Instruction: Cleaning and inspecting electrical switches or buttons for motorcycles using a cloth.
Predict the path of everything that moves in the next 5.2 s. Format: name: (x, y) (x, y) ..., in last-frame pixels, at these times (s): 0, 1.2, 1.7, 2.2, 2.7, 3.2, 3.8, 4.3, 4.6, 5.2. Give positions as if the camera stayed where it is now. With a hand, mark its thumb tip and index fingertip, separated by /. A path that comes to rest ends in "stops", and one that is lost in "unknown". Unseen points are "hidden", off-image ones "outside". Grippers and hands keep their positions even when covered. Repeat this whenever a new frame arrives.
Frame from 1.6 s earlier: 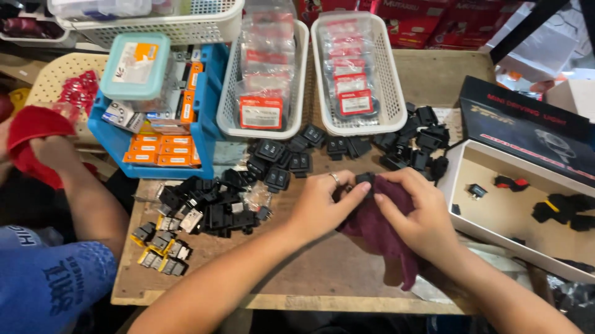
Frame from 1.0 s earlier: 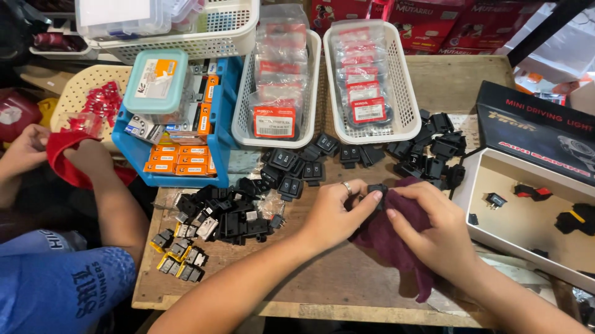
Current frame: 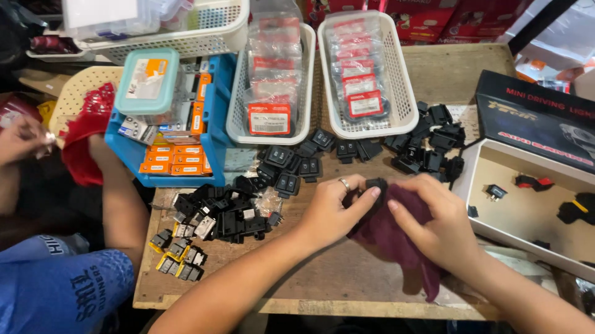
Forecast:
maroon cloth: (398, 237) (408, 234) (409, 221) (404, 232) (409, 244) (399, 227) (400, 233) (403, 231) (398, 232) (397, 241)
black plastic switch: (375, 188) (379, 185) (384, 187) (377, 191) (397, 218) (378, 181) stops
left hand: (375, 195)/(367, 204) (371, 192)/(375, 180) (370, 193)/(383, 180) (364, 193)/(379, 177) (384, 212)/(400, 202) (377, 188)/(372, 188) (376, 193)/(368, 201) (374, 190)/(372, 195) (365, 184)/(364, 162) (369, 203)/(359, 153)
right hand: (393, 208)/(398, 189) (402, 189)/(402, 182) (405, 181)/(417, 170) (401, 186)/(408, 182) (391, 183)/(397, 173) (397, 181)/(392, 174) (390, 186)/(383, 183) (394, 183)/(385, 185) (394, 187)/(390, 184) (391, 197)/(393, 189)

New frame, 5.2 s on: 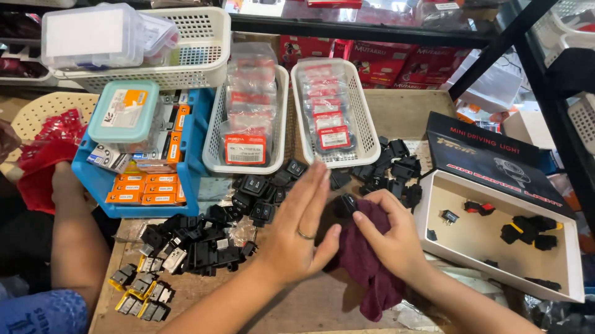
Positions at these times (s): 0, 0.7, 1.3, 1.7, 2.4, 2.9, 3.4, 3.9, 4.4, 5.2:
maroon cloth: (366, 260) (369, 257) (370, 260) (375, 261) (366, 279) (364, 259) (364, 255) (367, 252) (368, 258) (369, 253)
black plastic switch: (346, 206) (343, 207) (356, 220) (356, 221) (347, 212) (338, 199) (334, 206) (328, 196) (341, 201) (345, 203)
left hand: (340, 223)/(331, 176) (338, 224)/(343, 182) (346, 233)/(361, 194) (342, 231)/(359, 191) (338, 224)/(351, 190) (340, 216)/(350, 191) (335, 200)/(343, 184) (318, 184)/(333, 178) (339, 204)/(349, 191) (346, 220)/(350, 190)
right hand: (359, 218)/(361, 210) (357, 222)/(357, 213) (370, 212)/(367, 203) (368, 214)/(369, 213) (347, 240)/(347, 236) (354, 216)/(353, 212) (358, 203)/(356, 202) (358, 202)/(353, 185) (354, 209)/(353, 196) (365, 199)/(361, 195)

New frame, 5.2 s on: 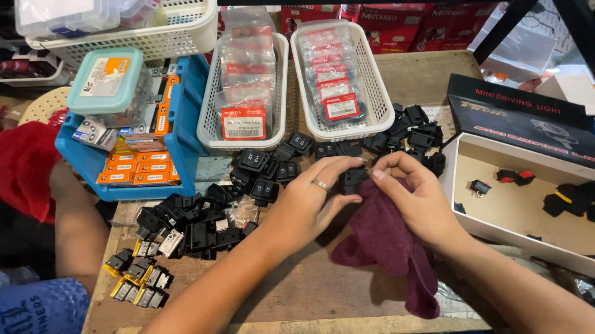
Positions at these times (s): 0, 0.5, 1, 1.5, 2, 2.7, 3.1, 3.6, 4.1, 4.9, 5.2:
maroon cloth: (387, 239) (384, 225) (380, 230) (377, 240) (378, 232) (377, 242) (380, 241) (375, 240) (382, 238) (381, 239) (392, 241)
black plastic switch: (354, 180) (352, 180) (346, 179) (342, 172) (343, 174) (353, 183) (356, 185) (355, 187) (355, 185) (355, 183) (361, 189)
left hand: (356, 197)/(358, 160) (346, 199)/(359, 160) (340, 198)/(353, 155) (338, 192)/(345, 150) (354, 192)/(346, 150) (353, 205)/(359, 163) (359, 202)/(364, 164) (358, 203)/(362, 165) (361, 205)/(362, 162) (365, 202)/(359, 163) (371, 206)/(369, 161)
right hand: (379, 175)/(374, 172) (389, 166)/(382, 159) (380, 176)/(381, 157) (347, 215)/(355, 165) (371, 191)/(386, 152) (371, 195)/(361, 181) (369, 192)/(358, 188) (368, 188)/(360, 188) (369, 187)/(363, 186) (372, 189)/(374, 178) (380, 184)/(381, 176)

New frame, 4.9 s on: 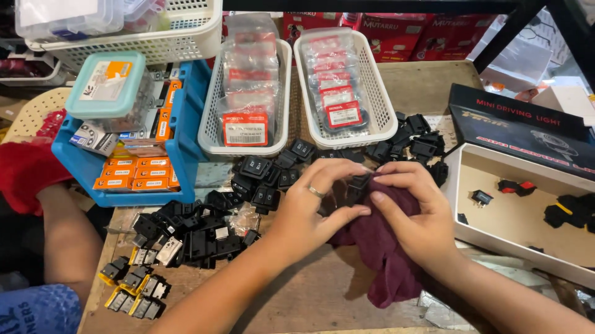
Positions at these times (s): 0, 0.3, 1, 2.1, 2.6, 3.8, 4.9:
black plastic switch: (357, 188) (363, 194) (354, 184) (362, 189) (351, 184) (368, 202) (348, 197)
left hand: (367, 207)/(362, 168) (373, 212)/(371, 166) (367, 212)/(358, 168) (358, 208)/(367, 167) (346, 201)/(356, 160) (360, 219)/(372, 184) (356, 213)/(353, 172)
right hand: (372, 194)/(375, 183) (381, 189)/(382, 181) (377, 202)/(370, 185) (370, 191)/(383, 185) (373, 189)/(361, 174) (376, 198)/(376, 182) (351, 227)/(358, 162)

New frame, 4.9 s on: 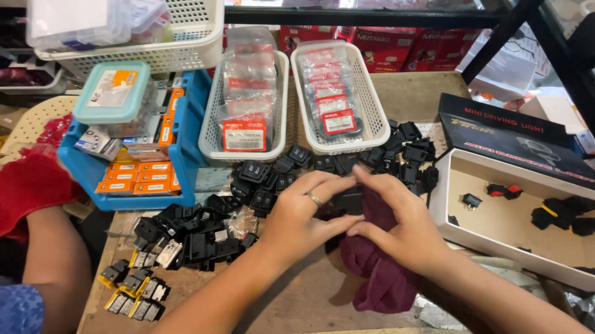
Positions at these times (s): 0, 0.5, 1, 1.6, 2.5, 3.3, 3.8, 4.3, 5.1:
maroon cloth: (379, 260) (373, 256) (371, 255) (371, 255) (374, 254) (371, 253) (370, 253) (370, 251) (376, 250)
black plastic switch: (348, 202) (342, 206) (343, 195) (347, 200) (343, 196) (341, 196) (341, 196) (343, 192) (329, 202)
left hand: (355, 218)/(351, 179) (353, 222)/(349, 186) (356, 218)/(349, 179) (352, 223)/(353, 179) (352, 218)/(347, 180) (351, 218)/(346, 178) (351, 218)/(346, 179) (354, 219)/(343, 177) (321, 193)/(332, 171)
right hand: (351, 232)/(356, 169) (351, 230)/(352, 185) (354, 228)/(352, 174) (352, 231)/(357, 184) (351, 228)/(349, 182) (347, 227)/(348, 178) (347, 228)/(348, 179) (359, 222)/(359, 182) (365, 207)/(363, 194)

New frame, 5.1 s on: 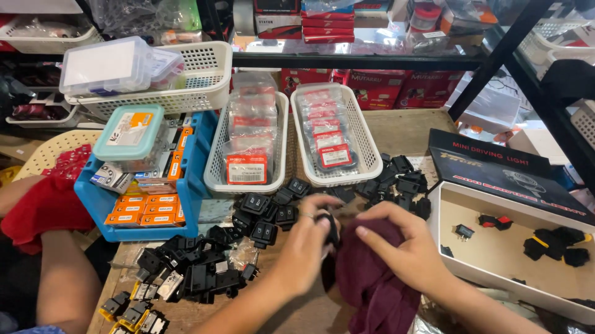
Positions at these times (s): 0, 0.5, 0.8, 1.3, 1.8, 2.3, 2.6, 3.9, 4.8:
black plastic switch: (329, 230) (349, 241) (336, 229) (335, 222) (342, 224) (342, 217) (345, 225) (342, 222) (340, 212)
left hand: (321, 221)/(331, 200) (362, 255)/(356, 208) (345, 236)/(341, 194) (352, 244)/(345, 205) (354, 251)/(347, 206) (358, 241)/(345, 197) (346, 243)/(350, 207) (344, 235)/(347, 208) (331, 210)/(343, 195)
right hand: (363, 235)/(361, 222) (361, 239)/(359, 230) (356, 238)/(347, 223) (358, 234)/(350, 222) (360, 237)/(356, 227) (364, 229)/(367, 223) (364, 226)/(368, 218) (358, 228)/(354, 221) (364, 235)/(362, 222)

